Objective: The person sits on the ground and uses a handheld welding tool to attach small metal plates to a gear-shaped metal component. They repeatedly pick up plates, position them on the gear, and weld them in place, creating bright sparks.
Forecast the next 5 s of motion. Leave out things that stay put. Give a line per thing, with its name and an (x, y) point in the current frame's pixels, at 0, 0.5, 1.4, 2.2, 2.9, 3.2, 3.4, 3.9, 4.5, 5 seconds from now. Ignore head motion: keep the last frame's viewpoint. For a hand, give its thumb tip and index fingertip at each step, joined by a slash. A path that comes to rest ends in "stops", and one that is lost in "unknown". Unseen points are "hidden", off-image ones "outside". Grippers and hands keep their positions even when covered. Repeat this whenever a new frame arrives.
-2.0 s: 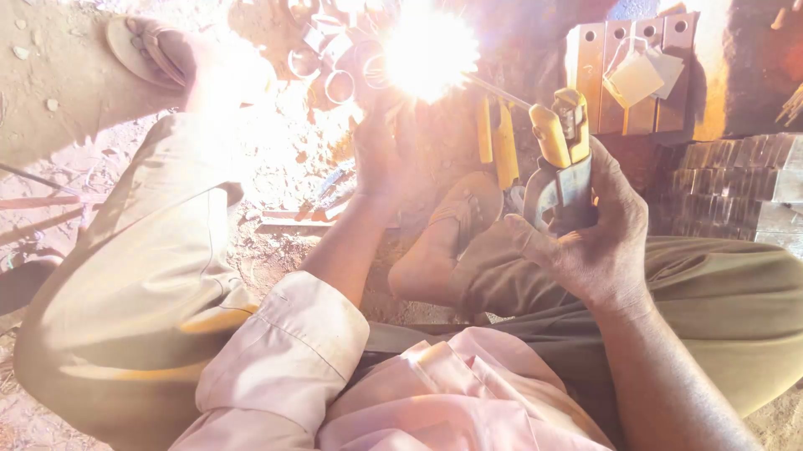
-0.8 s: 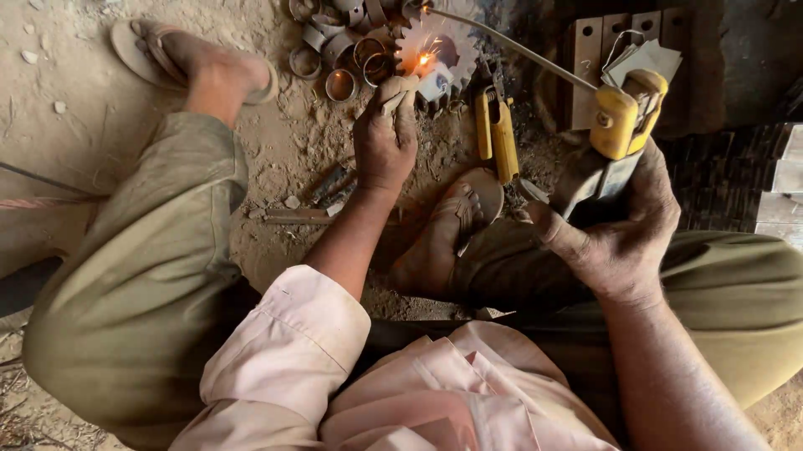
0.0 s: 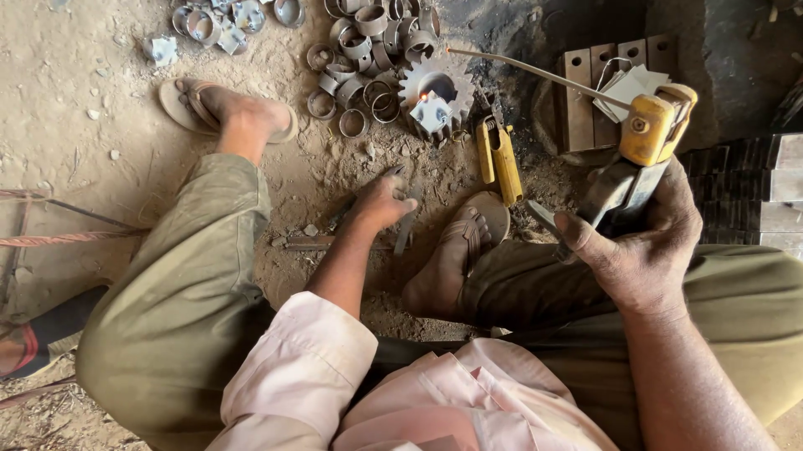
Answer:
yellow and grey welding electrode holder with rod: (637, 163) (633, 167) (643, 159) (648, 161) (640, 172) (667, 159) (685, 158) (704, 152) (732, 146) outside
metal pliers: (349, 207) (377, 193) (403, 152) (398, 142) outside (348, 167) (370, 210) (406, 196) stops
metal ring with welded square plate: (432, 113) (432, 113) (432, 113) (431, 111) outside outside stops
left hand: (409, 203)/(402, 192) (352, 216)/(358, 183) (406, 165)/(394, 171) (406, 159)/(392, 164) (265, 16)/(274, 31) (372, 177)/(368, 177) (393, 217)/(379, 199) (376, 128)/(378, 86) (434, 123)/(408, 76) (517, 126)/(508, 100)
right hand: (564, 225)/(616, 173) (565, 228)/(618, 159) (570, 218)/(618, 158) (567, 210)/(618, 164) (574, 224)/(614, 184) (595, 210)/(638, 174) (602, 207)/(653, 174) (617, 197)/(674, 157) (639, 198)/(700, 148) (715, 175)/(794, 128)

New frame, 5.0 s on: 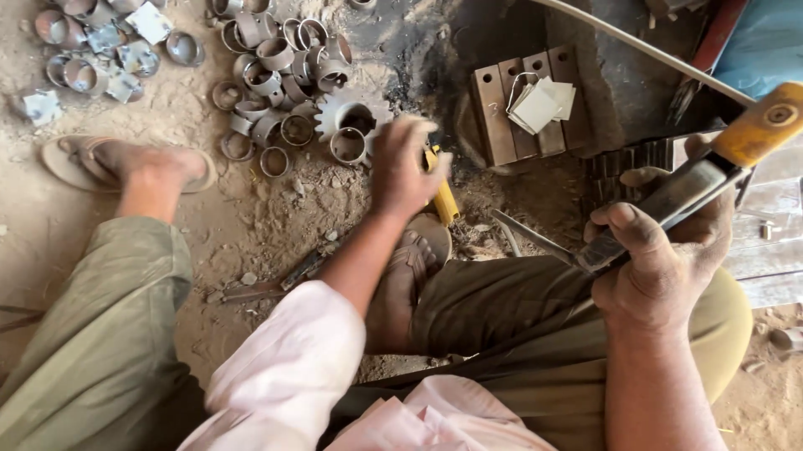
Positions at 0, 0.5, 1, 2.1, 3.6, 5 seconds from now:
yellow and grey welding electrode holder with rod: (715, 169) (720, 158) (715, 175) (632, 207) (651, 184) (556, 185)
flat metal strip: (369, 254) (369, 254) (369, 254) (369, 254) (369, 254) (315, 131)
small square metal plate: (534, 109) (556, 93) (543, 106) (331, 149) (350, 159) (350, 159)
left hand: (445, 153)/(432, 130) (549, 123)/(540, 97) (540, 127)/(532, 85) (367, 163)/(331, 124) (369, 244)/(356, 224) (311, 137)/(285, 119)
right hand: (617, 208)/(683, 149) (629, 203)/(693, 146) (625, 205)/(687, 158) (586, 218)/(630, 178) (583, 216)/(641, 167) (499, 242)/(539, 181)

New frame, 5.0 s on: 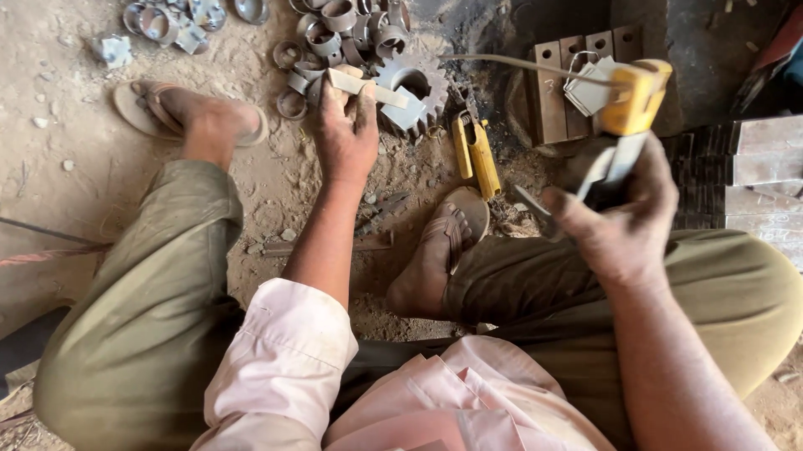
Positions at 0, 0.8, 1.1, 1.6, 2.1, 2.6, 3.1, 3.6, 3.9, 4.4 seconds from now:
yellow and grey welding electrode holder with rod: (621, 140) (569, 160) (564, 162) (565, 161) (556, 163) (563, 162) (551, 163) (549, 164) (579, 174) (510, 228)
flat metal strip: (368, 89) (385, 73) (387, 73) (389, 66) (392, 57) (394, 53) (394, 52) (392, 53) (385, 54) (388, 65)
left hand: (366, 91)/(342, 72) (387, 84)/(362, 54) (389, 85)/(367, 55) (391, 81)/(369, 51) (395, 70)/(379, 42) (397, 67)/(379, 37) (396, 69)/(378, 40) (394, 63)/(380, 39) (389, 69)/(370, 41) (388, 60)/(378, 47)
right hand: (556, 194)/(602, 139) (517, 219)/(561, 141) (515, 218)/(562, 139) (515, 217)/(566, 138) (511, 221)/(556, 143) (517, 214)/(557, 137) (507, 216)/(551, 136) (505, 218)/(548, 144) (522, 225)/(573, 156) (493, 257)/(515, 187)

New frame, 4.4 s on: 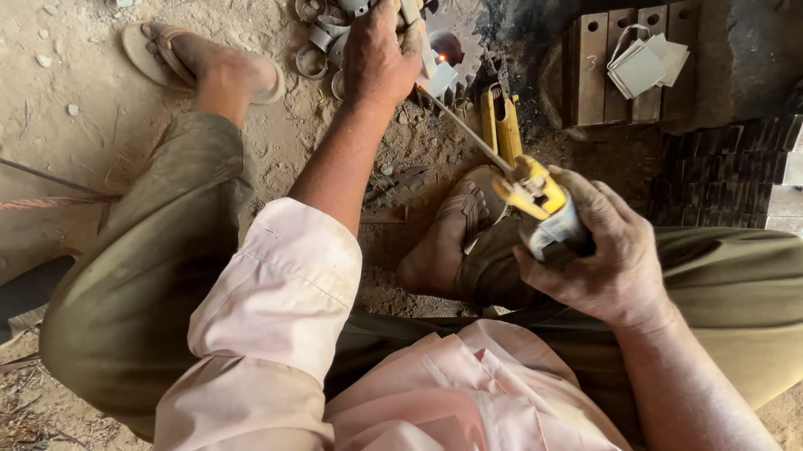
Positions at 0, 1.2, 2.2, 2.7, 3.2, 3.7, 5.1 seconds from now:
yellow and grey welding electrode holder with rod: (546, 213) (537, 217) (590, 188) (614, 185) (597, 183) (593, 183) (552, 155)
left hand: (417, 23)/(406, 7) (417, 20)/(401, 5) (421, 21)/(406, 6) (419, 22)/(403, 5) (422, 19)/(407, 5) (425, 18)/outside (411, 88)/(407, 76)
right hand: (522, 243)/(558, 167) (516, 261)/(541, 169) (550, 237)/(589, 151) (555, 232)/(615, 148) (549, 234)/(598, 145) (550, 238)/(577, 146) (509, 208)/(560, 119)

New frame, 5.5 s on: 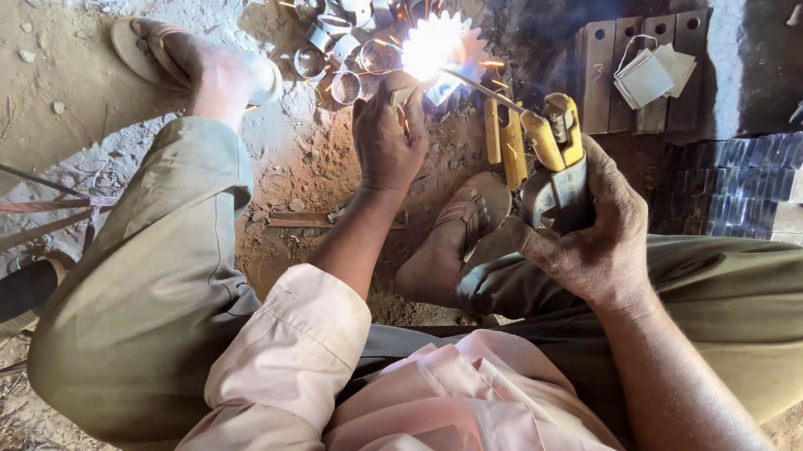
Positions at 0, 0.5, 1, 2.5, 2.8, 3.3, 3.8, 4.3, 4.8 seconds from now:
yellow and grey welding electrode holder with rod: (560, 167) (638, 162) (673, 152) (680, 146) (685, 143) (684, 149) (696, 139) (737, 146) (760, 136)
flat metal strip: (404, 91) (404, 86) (387, 205) (430, 210) stops
metal pliers: (414, 185) (414, 185) (414, 185) (381, 145) (390, 138) (310, 98) (272, 86) (368, 162) (368, 162)
short steel ring: hidden hidden (436, 100) (436, 100) (434, 97) (332, 50) outside stops
small square metal plate: (439, 83) (439, 83) (439, 83) (439, 83) (436, 89) (331, 41) outside stops
left hand: (412, 93)/(406, 76) (409, 90)/(396, 79) (400, 187)/(394, 182) (382, 156)/(378, 167) (390, 152)/(384, 155) (334, 118)/(339, 129) (292, 81)/(303, 93) (357, 121)/(336, 101) (360, 84)/(344, 68)
right hand: (513, 223)/(567, 133) (554, 220)/(633, 140) (580, 210)/(658, 127) (587, 205)/(653, 138) (587, 201)/(654, 140) (595, 204)/(650, 164) (602, 201)/(655, 173) (628, 199)/(692, 162) (652, 189)/(728, 126)

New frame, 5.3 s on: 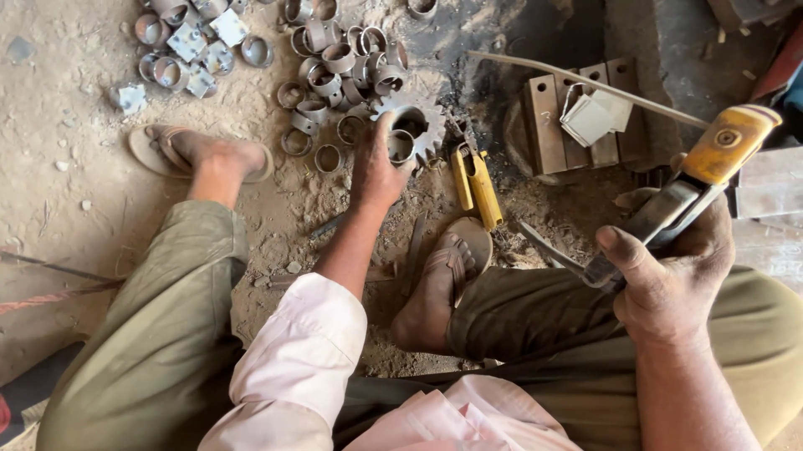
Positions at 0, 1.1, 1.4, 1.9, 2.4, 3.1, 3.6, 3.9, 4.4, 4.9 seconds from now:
yellow and grey welding electrode holder with rod: (700, 183) outside outside (797, 164) (767, 185) (682, 212) (681, 213) (678, 214) (676, 217) (687, 206)
small square metal plate: hidden (597, 105) (595, 108) (588, 97) (406, 114) (398, 138) stops
left hand: (416, 161)/(393, 110) (596, 133)/(584, 86) (598, 131)/(582, 92) (607, 115)/(578, 89) (425, 116)/(416, 105) (405, 156)/(370, 113) (405, 160)/(365, 113) (405, 160)/(364, 115) (409, 166)/(356, 112) (412, 222)/(394, 226)
right hand: (608, 238)/(672, 173) (692, 205)/(776, 151) (687, 201)/(769, 147) (682, 203)/(762, 148) (666, 221)/(726, 194) (628, 214)/(673, 183) (630, 220)/(652, 213) (627, 221)/(655, 203) (625, 217)/(650, 205) (629, 221)/(687, 179)

